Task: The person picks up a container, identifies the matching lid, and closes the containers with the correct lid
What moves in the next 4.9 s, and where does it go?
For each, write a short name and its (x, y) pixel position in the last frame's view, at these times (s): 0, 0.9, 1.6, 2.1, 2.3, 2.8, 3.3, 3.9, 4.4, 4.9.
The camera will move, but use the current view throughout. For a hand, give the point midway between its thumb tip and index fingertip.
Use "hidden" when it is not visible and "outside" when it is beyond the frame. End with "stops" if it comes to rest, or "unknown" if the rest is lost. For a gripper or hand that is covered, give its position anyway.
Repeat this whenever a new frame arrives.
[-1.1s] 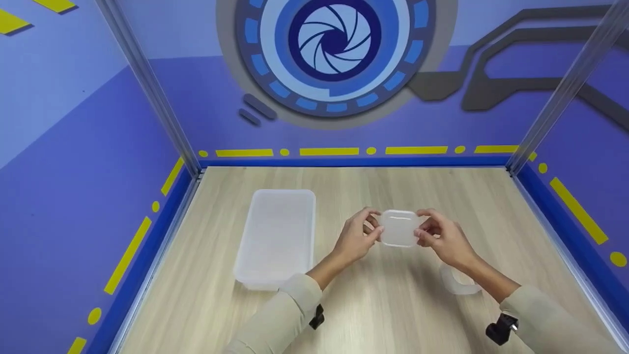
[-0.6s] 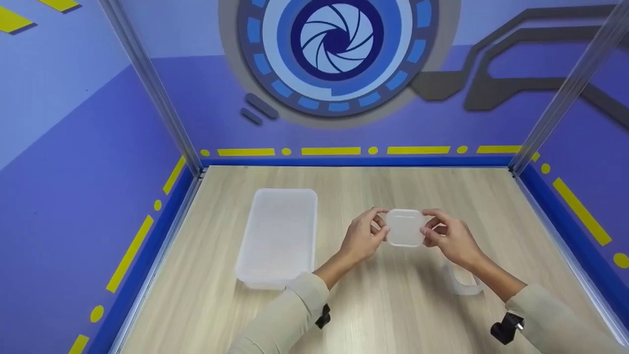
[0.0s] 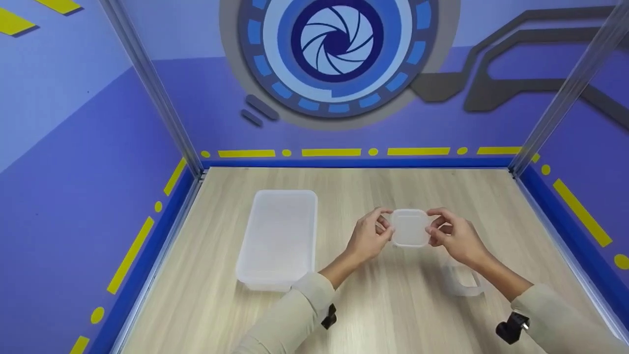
small translucent square lid: (410, 228) (419, 229) (425, 233) (431, 236) (436, 238) (445, 245) (454, 253) (463, 264) (467, 269) (468, 271)
left hand: (396, 223) (406, 225) (413, 230) (419, 232) (422, 234) (430, 240) (438, 249) (448, 257) (451, 262) (454, 265)
right hand: (428, 225) (437, 226) (443, 229) (450, 231) (453, 232) (461, 239) (469, 246) (478, 257) (483, 261) (485, 266)

